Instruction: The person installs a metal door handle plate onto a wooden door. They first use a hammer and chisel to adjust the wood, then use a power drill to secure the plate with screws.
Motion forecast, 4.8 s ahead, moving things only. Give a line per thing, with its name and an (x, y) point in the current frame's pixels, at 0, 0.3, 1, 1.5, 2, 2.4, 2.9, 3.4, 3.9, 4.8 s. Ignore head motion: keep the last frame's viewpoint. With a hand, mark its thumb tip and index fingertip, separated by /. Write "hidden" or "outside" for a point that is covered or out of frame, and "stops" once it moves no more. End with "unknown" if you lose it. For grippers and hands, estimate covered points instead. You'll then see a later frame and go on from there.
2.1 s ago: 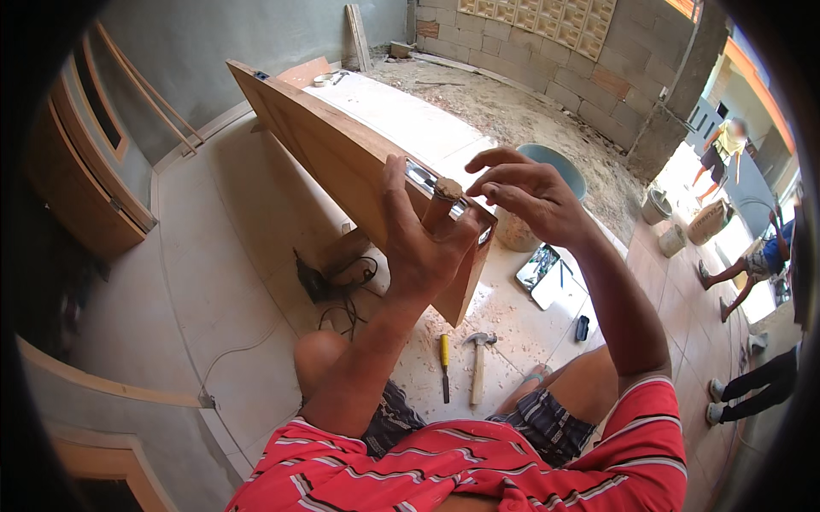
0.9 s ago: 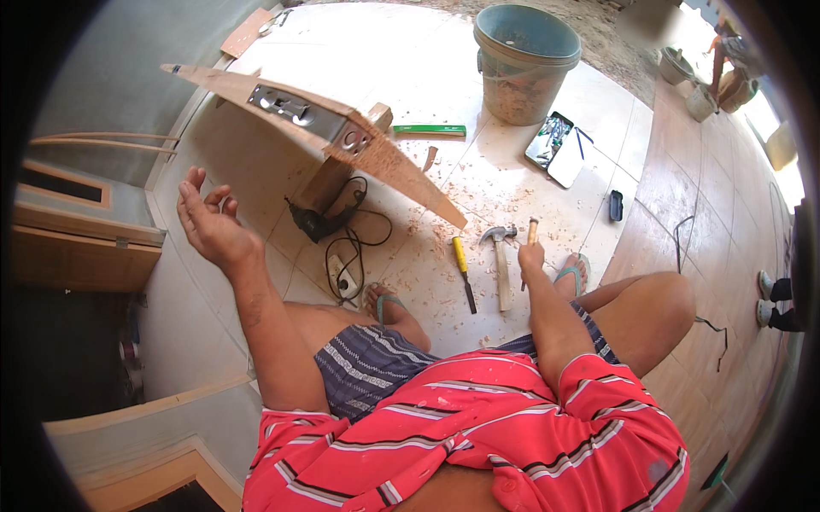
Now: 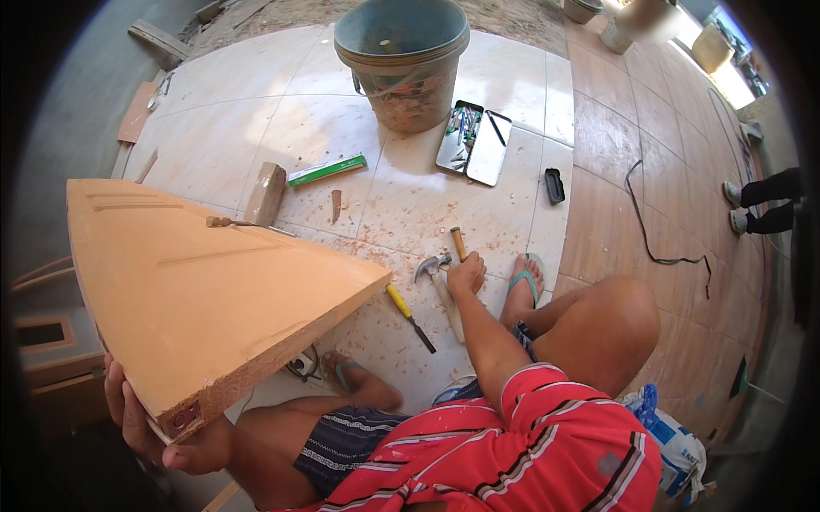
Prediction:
blue corded power drill: (248, 312) (248, 312) (248, 312) (248, 312) (248, 312) (248, 312) (248, 312) (259, 299) (209, 390) outside
dark wide-headed boring bit: (219, 292) (219, 292) (219, 292) (219, 292) (219, 292) (219, 292) (219, 292) (222, 290) (153, 392) hidden
left hand: (163, 456)/(125, 373) (162, 439)/(118, 382) (167, 410)/(126, 357) (171, 402)/(133, 349) (180, 408)/(142, 353) outside/(90, 441) (212, 327)/(213, 331) (256, 287)/(248, 307) (210, 379)/(194, 379) outside
right hand: (457, 267)/(469, 259) (459, 265)/(471, 259) (463, 168)/(467, 173) (461, 163)/(462, 166) (460, 163)/(465, 168) (447, 203)/(450, 205) (440, 261)/(442, 260) (460, 320)/(455, 317) (438, 321)/(436, 316) outside

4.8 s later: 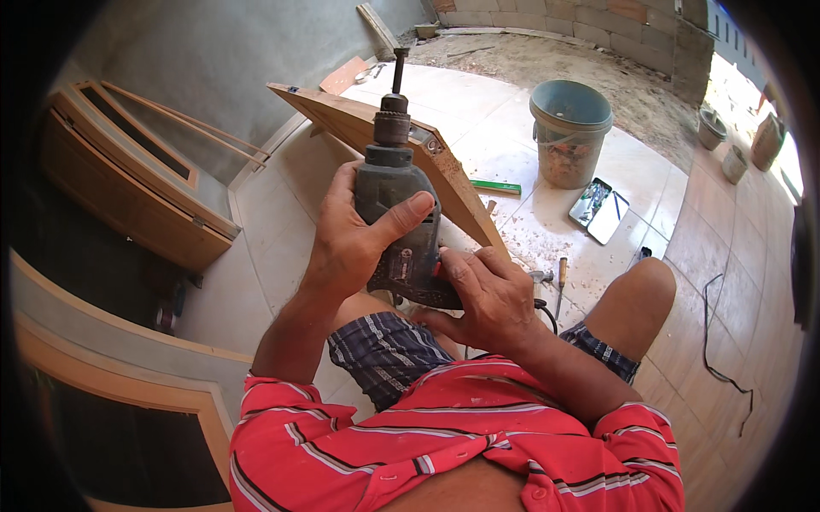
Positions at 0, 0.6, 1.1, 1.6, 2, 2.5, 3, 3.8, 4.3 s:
blue corded power drill: (397, 218) (541, 256) (544, 245) (546, 229) (548, 237) (547, 246) (521, 251) (528, 266) (553, 258)
dark wide-headed boring bit: (398, 68) (509, 133) (507, 136) (501, 146) (503, 149) (517, 161) (505, 146) (511, 184) (531, 185)
thin metal drill bit: hidden hidden hidden hidden hidden hidden (584, 301) (557, 258) hidden
left hand: (426, 202)/(397, 168) (551, 170)/(546, 174) (548, 161)/(539, 169) (534, 153)/(529, 168) (539, 156)/(534, 168) (545, 171)/(540, 184) (525, 165)/(523, 176) (537, 199)/(531, 208) (561, 198)/(555, 208)
right hand: (434, 304)/(447, 246) (510, 324)/(544, 276) (529, 292)/(566, 265) (550, 277)/(585, 257) (543, 283)/(574, 254) (531, 291)/(558, 262) (603, 280)/(591, 281) (572, 248)/(553, 259) (546, 288)/(571, 261)

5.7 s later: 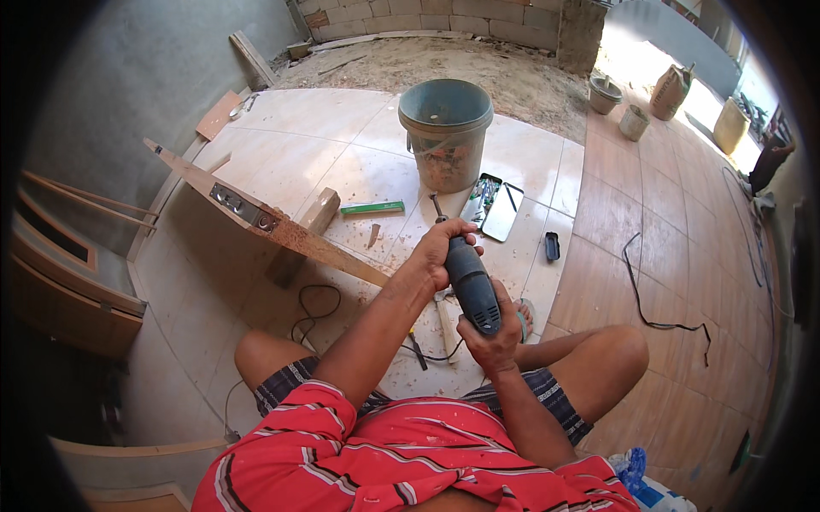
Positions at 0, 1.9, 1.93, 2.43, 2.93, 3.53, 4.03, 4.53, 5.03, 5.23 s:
blue corded power drill: (470, 282) (502, 295) (500, 298) (494, 304) (550, 290) (485, 310) (489, 324) (564, 306) (556, 307) (549, 303)
open metal tin of bits: (493, 206) (483, 232) (482, 237) (478, 258) stops
left hand: (471, 216)/(469, 228) (467, 261)/(457, 264) (466, 267)/(455, 269) (458, 262)/(458, 256) (452, 281)/(452, 277) (455, 318)/(457, 315) (467, 321)/(466, 315) (451, 327)/(452, 321) (478, 334)/(474, 320) (476, 336)/(471, 322)
right hand: (466, 318)/(495, 279) (502, 312)/(506, 305) (502, 315)/(505, 308) (503, 322)/(501, 317) (553, 306)/(545, 302) (495, 347)/(482, 328) (499, 357)/(482, 333) (590, 333)/(540, 302) (582, 331)/(534, 318) (576, 327)/(528, 318)

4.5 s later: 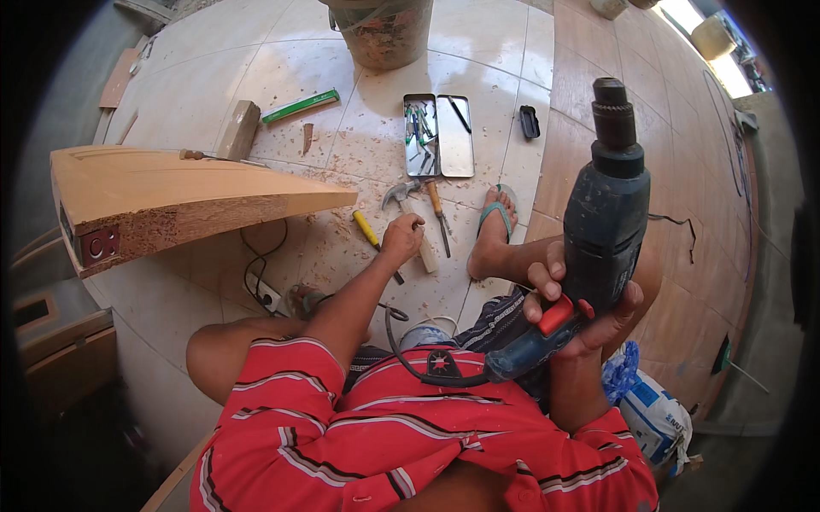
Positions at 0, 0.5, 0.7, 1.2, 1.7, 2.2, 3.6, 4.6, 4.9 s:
blue corded power drill: (602, 237) (580, 227) (569, 220) (543, 225) (561, 229) (536, 253) (524, 255) (551, 304) (516, 277)
thin metal drill bit: hidden hidden hidden hidden (456, 73) (460, 118) (462, 110) (445, 107) hidden
left hand: (422, 229)/(422, 222) (455, 232)/(447, 215) (453, 235)/(444, 218) (450, 231)/(450, 227) (453, 80)/(448, 62) (425, 73)/(416, 37) (436, 103)/(423, 69) (304, 86)/(494, 38) (336, 84)/(427, 134)
right hand: (638, 281)/(567, 228) (618, 267)/(549, 240) (610, 260)/(541, 239) (576, 267)/(523, 238) (602, 273)/(527, 251) (592, 280)/(516, 300) (584, 281)/(498, 277) (577, 306)/(490, 294) (533, 309)/(473, 279)

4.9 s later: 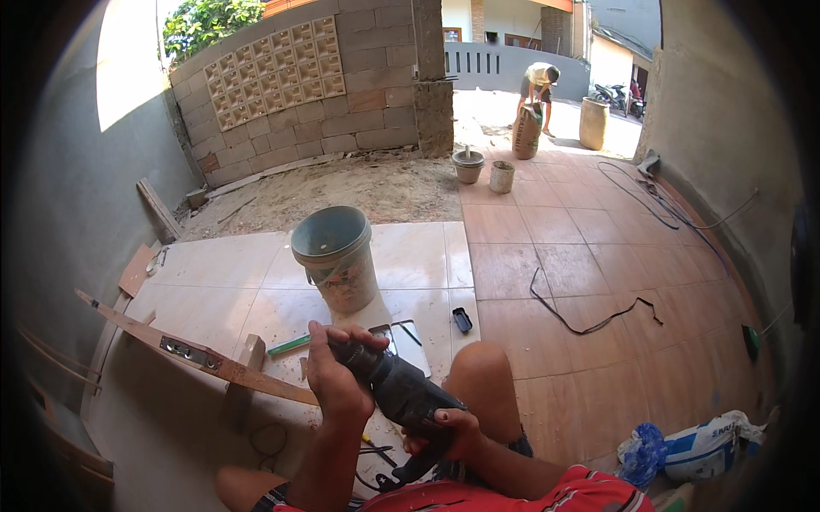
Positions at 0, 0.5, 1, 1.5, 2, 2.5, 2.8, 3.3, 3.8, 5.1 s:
blue corded power drill: (407, 392) (392, 406) (383, 408) (406, 399) (400, 411) (399, 418) (394, 419) (436, 370) (451, 336) (443, 343)
thin metal drill bit: hidden hidden hidden (338, 340) (322, 359) (319, 369) (318, 368) (365, 286) (407, 274) (403, 305)
left hand: (310, 324)/(340, 336) (299, 338)/(324, 353) (307, 342)/(329, 354) (316, 339)/(343, 321) (358, 381)/(379, 371) (363, 400)/(373, 394) (360, 398)/(368, 396) (316, 330)/(357, 317) (384, 362)/(381, 359) (388, 379)/(384, 378)
right hand: (441, 414)/(405, 413) (410, 433)/(402, 407) (394, 440)/(400, 398) (448, 420)/(407, 415) (442, 431)/(402, 416) (446, 434)/(406, 418) (440, 437)/(400, 422) (469, 401)/(426, 393) (474, 344)/(445, 362) (449, 341)/(443, 360)

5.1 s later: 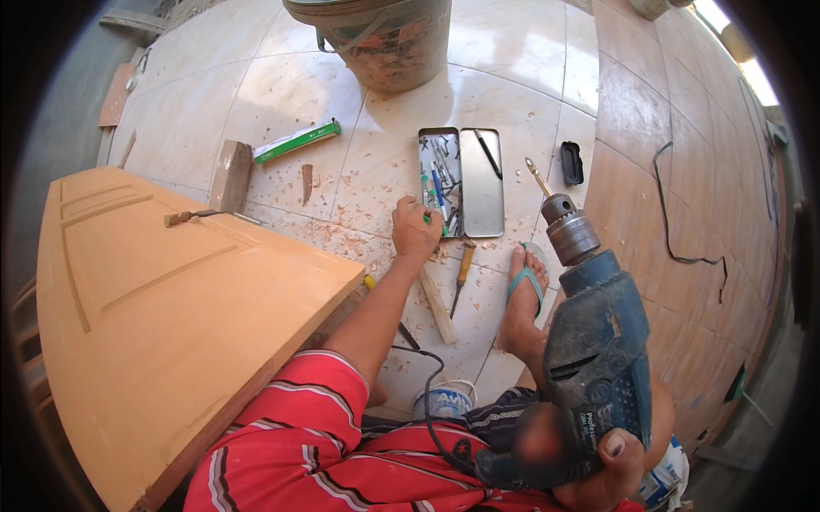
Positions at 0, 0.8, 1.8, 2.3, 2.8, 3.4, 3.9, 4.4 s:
blue corded power drill: (598, 358) (604, 341) (605, 343) (600, 346) (582, 341) (595, 332) (600, 340) (564, 426)
thin metal drill bit: (537, 177) (546, 179) (550, 180) (542, 181) (523, 188) (553, 182) (557, 195) (531, 311)
left hand: (436, 216)/(429, 211) (430, 167)/(429, 156) (428, 167)/(429, 162) (421, 164)/(416, 164) (424, 169)/(422, 172) (429, 168)/(427, 169) (427, 171)/(423, 164) (442, 217)/(469, 215)
right hand: (620, 416)/(575, 370) (617, 395)/(573, 363) (612, 393)/(574, 364) (610, 408)/(573, 379) (607, 384)/(569, 354) (625, 366)/(585, 337) (628, 380)/(589, 348) (585, 462)/(546, 417)

